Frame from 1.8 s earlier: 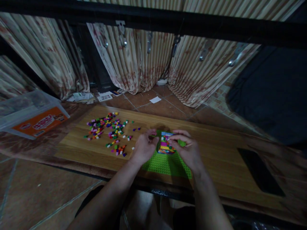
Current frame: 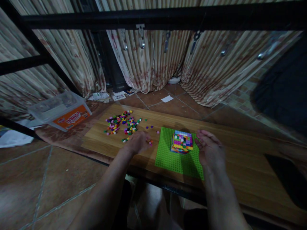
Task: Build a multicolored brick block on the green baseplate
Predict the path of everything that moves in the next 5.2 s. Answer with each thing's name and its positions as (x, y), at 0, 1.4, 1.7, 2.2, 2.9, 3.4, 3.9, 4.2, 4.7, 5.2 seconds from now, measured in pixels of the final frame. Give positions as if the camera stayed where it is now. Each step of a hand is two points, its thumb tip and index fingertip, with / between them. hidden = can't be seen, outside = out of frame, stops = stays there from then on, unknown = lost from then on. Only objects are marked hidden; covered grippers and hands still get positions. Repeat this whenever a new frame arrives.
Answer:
small orange brick: hidden (175, 136) (189, 132) (179, 137) hidden hidden hidden hidden hidden hidden
small pink brick: hidden hidden hidden hidden hidden hidden hidden (169, 134) (175, 134) (181, 136)
left hand: (150, 145)/(150, 144) (175, 140)/(176, 136) (173, 135)/(174, 134) (167, 132)/(170, 131) (172, 135)/(174, 135) (169, 136)/(173, 133) (174, 131)/(171, 137) (173, 129)/(174, 134) (179, 135)/(179, 127) (169, 133)/(171, 129)
right hand: (199, 135)/(203, 133) (178, 139)/(172, 134) (191, 134)/(189, 132) (182, 140)/(179, 139) (187, 135)/(186, 130) (181, 137)/(182, 131) (179, 136)/(181, 131) (189, 133)/(188, 131) (185, 136)/(179, 131) (185, 136)/(182, 135)

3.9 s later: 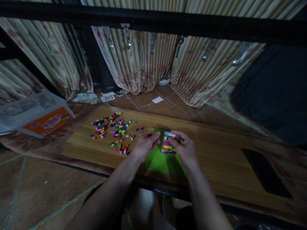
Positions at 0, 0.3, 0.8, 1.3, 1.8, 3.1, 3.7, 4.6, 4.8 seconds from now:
small pink brick: hidden (158, 135) (164, 136) (169, 137) (167, 140) hidden hidden hidden hidden
small magenta brick: hidden hidden hidden hidden hidden (156, 136) (163, 135) hidden hidden
left hand: (163, 133)/(160, 139) (161, 131)/(163, 136) (167, 137)/(167, 128) (158, 134)/(161, 130) (162, 139)/(164, 135) (147, 120)/(162, 123) (160, 131)/(160, 131) (166, 141)/(168, 142) (166, 141)/(167, 141)
right hand: (168, 138)/(170, 132) (177, 133)/(176, 132) (173, 137)/(168, 132) (174, 137)/(171, 137) (169, 140)/(167, 139) (161, 140)/(158, 135) (164, 137)/(163, 135) (187, 132)/(185, 131) (187, 132)/(185, 131)

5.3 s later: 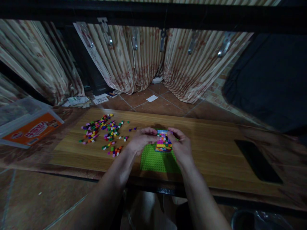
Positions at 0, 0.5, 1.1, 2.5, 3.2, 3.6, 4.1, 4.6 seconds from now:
small pale pink brick: hidden hidden (141, 134) (160, 137) (164, 137) hidden hidden hidden
left hand: (162, 139)/(158, 135) (163, 139)/(157, 136) (122, 137)/(124, 135) (159, 141)/(162, 141) (164, 139)/(164, 140) (166, 140)/(161, 136) (166, 141)/(156, 133) (134, 134)/(134, 133)
right hand: (168, 132)/(167, 129) (167, 134)/(167, 130) (173, 130)/(173, 129) (177, 129)/(175, 127) (176, 129)/(176, 127) (172, 131)/(171, 129) (170, 133)/(169, 129) (173, 131)/(172, 129)

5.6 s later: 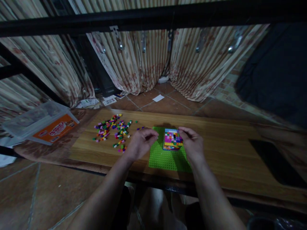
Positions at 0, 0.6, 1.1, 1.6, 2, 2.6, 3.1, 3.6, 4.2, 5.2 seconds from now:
left hand: (156, 137)/(159, 138) (172, 139)/(173, 141) (172, 140)/(173, 141) (170, 142)/(172, 141) (171, 144)/(173, 142) (133, 131)/(135, 132) (134, 138)/(135, 137) (155, 136)/(158, 136) (168, 139)/(170, 140) (168, 139)/(170, 141)

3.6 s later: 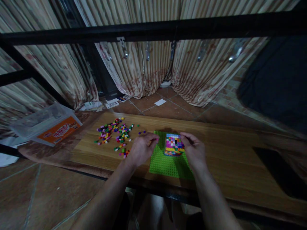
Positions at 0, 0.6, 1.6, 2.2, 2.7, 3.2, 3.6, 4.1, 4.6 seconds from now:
small white brick: hidden (139, 140) (139, 140) (139, 140) (139, 140) (139, 140) (147, 139) (162, 138) (168, 139)
left hand: (156, 141)/(160, 141) (170, 144)/(172, 145) (169, 144)/(171, 146) (174, 150)/(173, 146) (161, 140)/(164, 138) (135, 142)/(137, 141) (140, 140)/(141, 140) (161, 140)/(162, 138) (168, 142)/(168, 139)
right hand: (181, 135)/(179, 134) (181, 136)/(179, 134) (181, 136)/(178, 133) (181, 136)/(178, 134) (181, 136)/(179, 134) (181, 137)/(179, 135) (181, 137)/(179, 135) (182, 135)/(180, 132) (172, 141)/(170, 139)

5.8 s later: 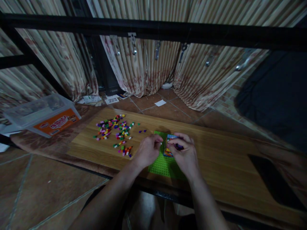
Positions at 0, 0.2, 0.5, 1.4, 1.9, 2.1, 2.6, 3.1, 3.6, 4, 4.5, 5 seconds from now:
small whitish brick: (161, 143) (161, 144) (162, 143) (177, 144) (175, 146) (175, 146) hidden hidden hidden hidden hidden hidden
left hand: (158, 144)/(164, 142) (159, 144)/(164, 143) (159, 144)/(164, 143) (178, 147)/(178, 144) (165, 142)/(166, 138) (168, 145)/(168, 138) (168, 146)/(168, 139) (137, 138)/(138, 136) (130, 136)/(132, 137) (157, 139)/(160, 139) (172, 147)/(176, 147) (174, 148)/(176, 149)
right hand: (170, 144)/(168, 144) (170, 144)/(167, 145) (170, 144)/(167, 146) (179, 147)/(177, 146) (176, 148)/(174, 149) (176, 149)/(174, 148) (176, 147)/(179, 144) (174, 147)/(182, 145) (190, 142)/(193, 140) (192, 141)/(193, 141) (191, 141)/(191, 140) (190, 141)/(190, 140)

